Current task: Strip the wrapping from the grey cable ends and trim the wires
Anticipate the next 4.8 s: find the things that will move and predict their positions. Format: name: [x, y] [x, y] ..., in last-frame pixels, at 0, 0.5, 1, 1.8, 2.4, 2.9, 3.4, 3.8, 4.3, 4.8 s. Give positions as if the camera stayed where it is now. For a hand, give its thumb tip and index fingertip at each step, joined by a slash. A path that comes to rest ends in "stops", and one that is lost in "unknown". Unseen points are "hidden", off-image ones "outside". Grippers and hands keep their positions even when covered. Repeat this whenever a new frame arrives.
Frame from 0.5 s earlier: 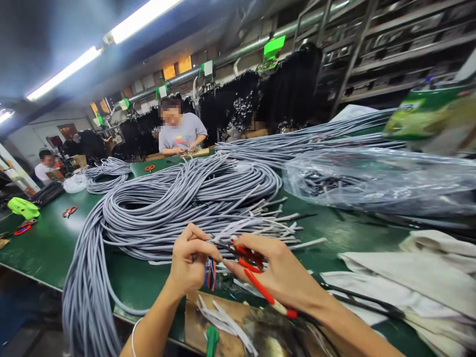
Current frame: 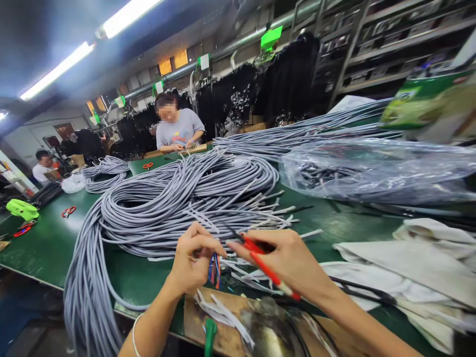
red-handled scissors: [259, 258] [274, 236] [263, 239] [251, 253] [250, 263] [278, 231] [360, 267] stops
grey cable: [210, 254] [229, 246] [219, 244] [203, 235] [209, 249] [205, 272] outside outside hidden hidden
grey cable: hidden hidden hidden hidden hidden hidden hidden hidden [171, 240] [147, 248]
left hand: [215, 244]/[224, 257] [242, 244]/[229, 234] [224, 227]/[219, 239] [206, 239]/[207, 251] [207, 254]/[217, 267] [211, 263]/[220, 260] unknown
right hand: [230, 237]/[270, 257] [232, 234]/[256, 239] [228, 235]/[250, 242] [218, 240]/[242, 251] [235, 250]/[244, 261] [265, 224]/[277, 233] [274, 287]/[283, 297] [276, 264]/[281, 270] [219, 234]/[213, 227] [220, 202]/[209, 202]

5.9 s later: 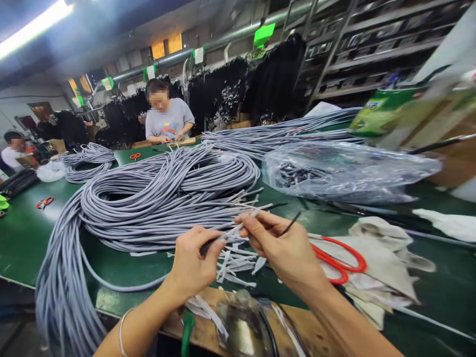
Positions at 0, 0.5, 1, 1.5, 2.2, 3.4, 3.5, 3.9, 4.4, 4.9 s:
grey cable: [217, 240] [207, 234] [211, 236] [200, 233] [208, 238] [208, 242] [208, 241] [204, 242] [214, 242] [200, 231]
thin black pick tool: [289, 225] [255, 245] [249, 246] [250, 254] [248, 248] [240, 252] [240, 251] [237, 258] [243, 262] [255, 248]
left hand: [221, 237]/[228, 238] [210, 233]/[219, 223] [212, 236]/[222, 227] [204, 229]/[212, 224] [210, 234]/[217, 226] [211, 240]/[221, 232] [210, 239]/[220, 232] [207, 239]/[218, 232] [213, 238]/[222, 233] [207, 227]/[212, 222]
right hand: [238, 216]/[236, 227] [228, 225]/[232, 239] [227, 230]/[229, 248] [223, 240]/[223, 254] [228, 232]/[229, 246] [222, 238]/[220, 248] [222, 236]/[219, 246] [220, 239]/[216, 247] [227, 240]/[222, 251] [232, 237]/[227, 247]

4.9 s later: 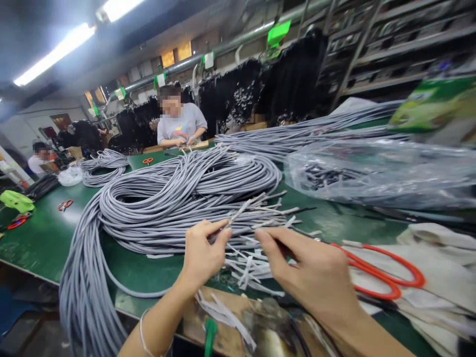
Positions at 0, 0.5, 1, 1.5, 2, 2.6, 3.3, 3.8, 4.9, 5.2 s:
grey cable: [219, 231] [230, 236] [232, 238] [226, 233] [230, 238] [223, 238] [229, 227] [230, 236] [226, 229] [225, 232]
thin black pick tool: [284, 248] [275, 247] [275, 250] [296, 249] [274, 249] [263, 255] [272, 247] [277, 247] [269, 243] [265, 245]
left hand: [226, 227]/[232, 221] [238, 233]/[245, 227] [235, 237]/[243, 230] [230, 230]/[240, 228] [237, 234]/[249, 234] [227, 224]/[239, 230] [243, 223]/[248, 226] [238, 235]/[248, 233] [235, 225]/[238, 234] [229, 233]/[238, 226]
right hand: [257, 236]/[252, 246] [253, 229]/[252, 245] [249, 232]/[247, 244] [267, 227]/[264, 237] [251, 232]/[249, 243] [242, 255]/[241, 267] [247, 228]/[244, 243] [247, 230]/[246, 248] [249, 227]/[248, 232] [248, 231]/[247, 238]

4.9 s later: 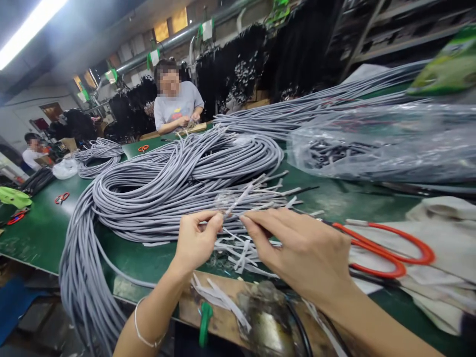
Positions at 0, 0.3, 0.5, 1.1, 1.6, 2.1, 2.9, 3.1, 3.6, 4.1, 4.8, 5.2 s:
grey cable: [219, 218] [219, 222] [225, 227] [212, 223] [228, 220] [236, 226] [226, 226] [232, 227] [222, 220] [227, 220] [215, 218] [218, 215]
thin black pick tool: [265, 231] [261, 233] [265, 234] [258, 253] [286, 230] [282, 224] [278, 192] [267, 212] [277, 224] hidden hidden [268, 239]
left hand: [229, 214]/[233, 223] [224, 222]/[233, 215] [232, 227]/[237, 220] [218, 221]/[229, 215] [223, 224]/[245, 220] [222, 238]/[236, 253] [234, 226]/[210, 228] [242, 229]/[217, 224] [223, 217]/[236, 232] [226, 220]/[240, 237] [214, 216]/[225, 216] [226, 209]/[231, 227]
right hand: [243, 215]/[243, 221] [242, 219]/[242, 227] [238, 220]/[243, 241] [239, 239]/[231, 249] [252, 213]/[250, 225] [255, 209]/[250, 220] [253, 202]/[247, 199] [233, 222]/[240, 225] [255, 211]/[256, 217] [252, 211]/[256, 219] [243, 234]/[245, 245] [242, 220]/[237, 225]

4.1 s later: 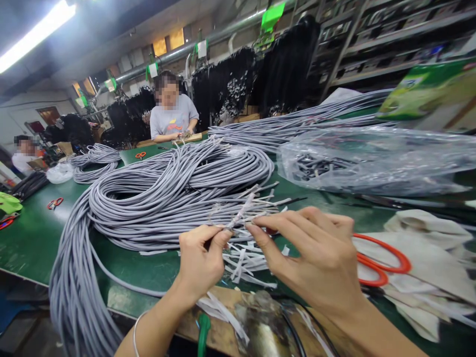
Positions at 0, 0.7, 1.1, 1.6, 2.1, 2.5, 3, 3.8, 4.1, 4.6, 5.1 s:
grey cable: [225, 229] [213, 227] [217, 224] [220, 227] [227, 235] [216, 226] [236, 233] [236, 231] [231, 230] [224, 229] [232, 231]
thin black pick tool: hidden hidden [265, 249] [266, 246] [271, 243] [267, 235] [263, 226] [263, 226] [273, 220] [274, 219] [281, 243]
left hand: [225, 229]/[238, 246] [212, 225]/[223, 225] [225, 219]/[230, 236] [230, 222]/[234, 236] [231, 231]/[237, 234] [219, 227]/[225, 231] [252, 233]/[235, 250] [248, 230]/[232, 238] [244, 226]/[230, 236] [237, 228]/[223, 223] [248, 236]/[237, 233]
right hand: [250, 221]/[254, 229] [242, 244]/[245, 255] [241, 230]/[236, 234] [241, 228]/[236, 234] [241, 226]/[237, 234] unknown

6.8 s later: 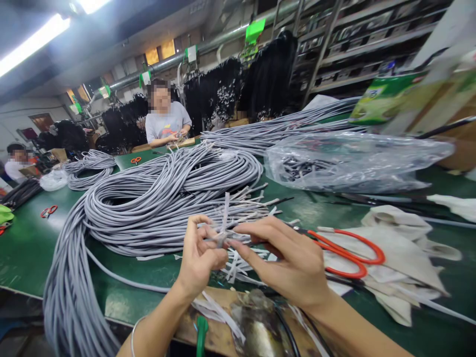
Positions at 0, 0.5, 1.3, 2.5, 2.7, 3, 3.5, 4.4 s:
grey cable: [220, 239] [230, 238] [233, 233] [223, 254] [223, 257] [226, 255] [230, 252] [230, 260]
thin black pick tool: [259, 243] [266, 235] [287, 241] [277, 226] [297, 241] hidden hidden hidden
left hand: [234, 249]/[207, 226] [246, 247]/[226, 228] [237, 228]/[230, 249] [229, 231]/[228, 226] [230, 231]/[231, 230] [231, 233]/[233, 231] [245, 234]/[238, 239] [227, 234]/[230, 232]
right hand: [234, 234]/[228, 234] [243, 224]/[243, 236] [228, 231]/[245, 222] [248, 222]/[259, 204] [258, 229]/[256, 219] [245, 231]/[240, 235] [250, 239]/[237, 235] [269, 239]/[265, 227]

